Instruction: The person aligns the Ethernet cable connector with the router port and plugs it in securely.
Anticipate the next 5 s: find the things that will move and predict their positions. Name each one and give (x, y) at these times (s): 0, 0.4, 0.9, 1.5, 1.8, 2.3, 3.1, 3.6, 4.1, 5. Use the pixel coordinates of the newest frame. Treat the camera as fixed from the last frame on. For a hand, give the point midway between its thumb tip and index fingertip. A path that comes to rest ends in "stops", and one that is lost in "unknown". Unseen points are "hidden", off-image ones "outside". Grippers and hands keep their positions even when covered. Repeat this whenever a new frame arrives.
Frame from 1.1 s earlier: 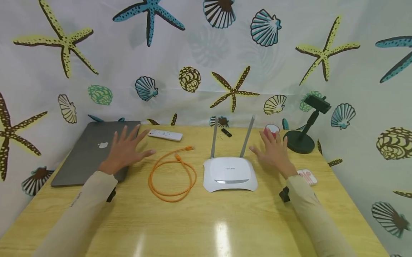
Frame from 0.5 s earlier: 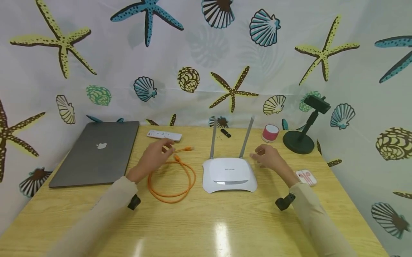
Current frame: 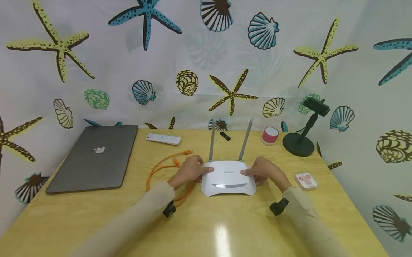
white router with two antennas: (228, 178) (230, 176) (235, 178) (237, 178) (238, 177) (238, 175) (236, 175) (237, 172) (238, 171) (231, 165)
left hand: (202, 163) (207, 164) (211, 178) (213, 185) (216, 186) (218, 189) (204, 140) (221, 144) (221, 151) (206, 161)
right hand: (239, 172) (240, 169) (239, 159) (234, 155) (234, 154) (233, 153) (229, 172) (224, 183) (227, 179) (243, 160)

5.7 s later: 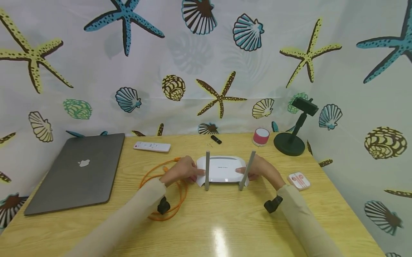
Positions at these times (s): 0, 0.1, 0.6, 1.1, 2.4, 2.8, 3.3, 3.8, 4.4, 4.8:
orange Ethernet cable: (164, 191) (164, 191) (164, 191) (164, 191) (153, 188) (157, 187) (162, 194) (163, 202) (167, 212) (168, 211)
left hand: (197, 172) (196, 172) (197, 172) (178, 152) (168, 170) (177, 168) (181, 173) (186, 185) (185, 185) (190, 175)
right hand: (234, 171) (234, 171) (233, 167) (235, 165) (235, 164) stops

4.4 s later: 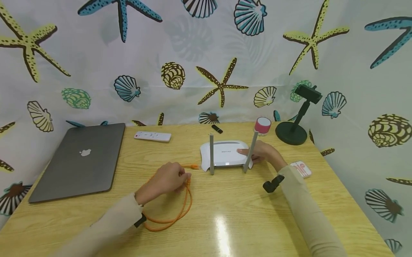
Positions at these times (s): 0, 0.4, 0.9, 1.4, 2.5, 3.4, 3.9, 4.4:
orange Ethernet cable: (168, 201) (168, 200) (192, 225) (219, 228) (247, 213) (247, 208) (248, 207) (248, 204)
left hand: (186, 175) (191, 165) (196, 177) (212, 181) (217, 171) (217, 167) stops

